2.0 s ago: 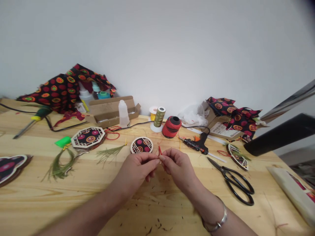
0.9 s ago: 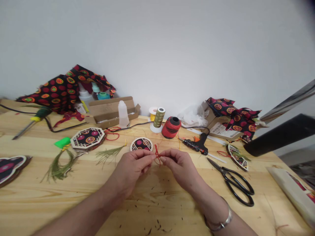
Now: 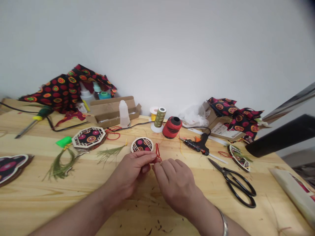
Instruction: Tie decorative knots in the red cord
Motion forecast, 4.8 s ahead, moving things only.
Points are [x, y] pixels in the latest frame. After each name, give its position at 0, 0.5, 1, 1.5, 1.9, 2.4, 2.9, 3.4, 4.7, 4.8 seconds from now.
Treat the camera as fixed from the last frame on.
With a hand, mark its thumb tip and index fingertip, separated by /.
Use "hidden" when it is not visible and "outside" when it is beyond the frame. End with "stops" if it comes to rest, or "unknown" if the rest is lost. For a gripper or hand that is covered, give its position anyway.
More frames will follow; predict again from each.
short red cord: [158, 155] [159, 156] [160, 154] [161, 155] [163, 155] [165, 154] [166, 153] [166, 154] [164, 156] [164, 156]
left hand: [159, 155]/[158, 158] [158, 156]/[157, 157] [161, 159]/[162, 165] [160, 160]/[161, 164] [161, 159]/[159, 167] [162, 160]/[165, 164] [160, 156]/[161, 161] [161, 163]/[166, 166] [163, 163]/[164, 155] [163, 164]/[166, 158]
right hand: [159, 171]/[157, 173] [168, 153]/[165, 157] [157, 157]/[157, 160] [156, 160]/[154, 158] [158, 159]/[158, 161] [161, 157]/[164, 162] [164, 155]/[163, 160] [163, 154]/[164, 161] [162, 159]/[162, 164] [162, 159]/[162, 164]

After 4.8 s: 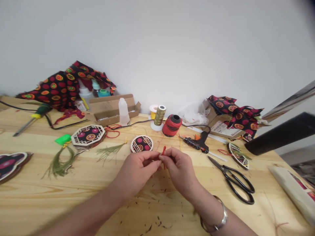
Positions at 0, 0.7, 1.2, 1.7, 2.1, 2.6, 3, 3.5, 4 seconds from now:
short red cord: [163, 154] [163, 154] [163, 153] [162, 153] [161, 155] [157, 154] stops
left hand: [163, 161]/[166, 156] [162, 160]/[163, 163] [162, 160]/[163, 164] [162, 162]/[163, 164] [162, 161]/[162, 165] [159, 154]/[157, 160] [157, 153]/[158, 159] [158, 153]/[158, 156] [159, 154]/[157, 157]
right hand: [161, 156]/[162, 162] [159, 156]/[161, 160] [159, 155]/[162, 159] [161, 156]/[164, 158] [162, 153]/[163, 159] [160, 155]/[161, 159] [161, 155]/[163, 161] [162, 164]/[158, 164] [158, 171]/[154, 170]

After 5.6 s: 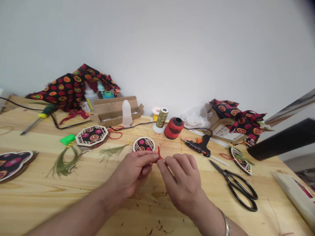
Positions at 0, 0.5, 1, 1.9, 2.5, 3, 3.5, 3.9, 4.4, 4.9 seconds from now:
left hand: [160, 155]/[159, 159] [160, 156]/[158, 157] [162, 158]/[163, 161] [163, 160]/[163, 164] [162, 159]/[163, 166] [163, 160]/[163, 168] [163, 161]/[162, 169] [165, 162]/[162, 170] [164, 161]/[162, 169] [164, 160]/[162, 168]
right hand: [165, 170]/[160, 165] [162, 171]/[154, 169] [162, 154]/[160, 161] [161, 159]/[160, 158] [162, 156]/[162, 161] [161, 157]/[165, 163] [162, 157]/[163, 160] [165, 154]/[167, 160] [163, 158]/[161, 160] [162, 159]/[165, 161]

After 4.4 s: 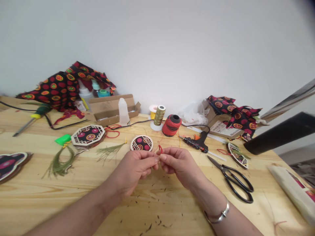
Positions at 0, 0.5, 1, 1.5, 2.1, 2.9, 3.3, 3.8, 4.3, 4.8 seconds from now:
left hand: [161, 158]/[159, 166] [161, 157]/[160, 165] [161, 158]/[159, 166] [160, 155]/[162, 161] [161, 159]/[164, 163] [160, 167]/[165, 161] [156, 160]/[160, 157] [161, 159]/[165, 153] [161, 159]/[164, 158] [160, 159]/[161, 167]
right hand: [160, 155]/[158, 158] [159, 156]/[162, 158] [160, 155]/[162, 160] [160, 154]/[163, 160] [163, 152]/[165, 157] [162, 152]/[165, 158] [167, 150]/[170, 155] [163, 156]/[163, 161] [162, 155]/[162, 161] [161, 154]/[163, 158]

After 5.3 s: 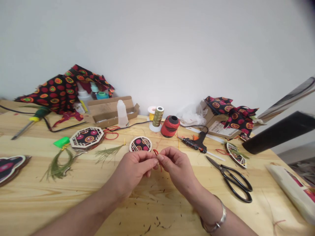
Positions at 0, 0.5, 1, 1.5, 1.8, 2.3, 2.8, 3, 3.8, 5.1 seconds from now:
left hand: [158, 159]/[160, 165] [156, 154]/[156, 160] [156, 154]/[156, 160] [157, 153]/[156, 161] [156, 154]/[156, 159] [157, 153]/[157, 159] [154, 152]/[156, 157] [155, 151]/[155, 155] [155, 152]/[156, 154] [160, 159]/[162, 161]
right hand: [158, 155]/[160, 159] [160, 156]/[157, 160] [158, 157]/[158, 164] [158, 159]/[157, 164] [158, 159]/[157, 165] [157, 159]/[156, 164] [160, 156]/[158, 161] [161, 161]/[158, 161] [166, 154]/[162, 156] [160, 154]/[154, 156]

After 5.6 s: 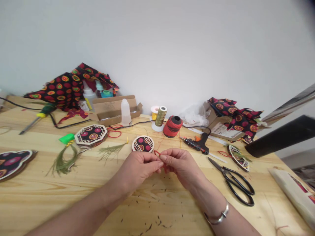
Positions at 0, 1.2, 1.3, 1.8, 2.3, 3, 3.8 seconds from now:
left hand: [164, 162]/[163, 172] [162, 156]/[162, 160] [162, 157]/[162, 161] [161, 155]/[161, 162] [162, 156]/[163, 161] stops
right hand: [161, 157]/[160, 158] [158, 163]/[157, 154] [158, 165]/[156, 153] [162, 157]/[159, 155] [161, 155]/[160, 158] [161, 158]/[159, 156] [162, 154]/[163, 159]

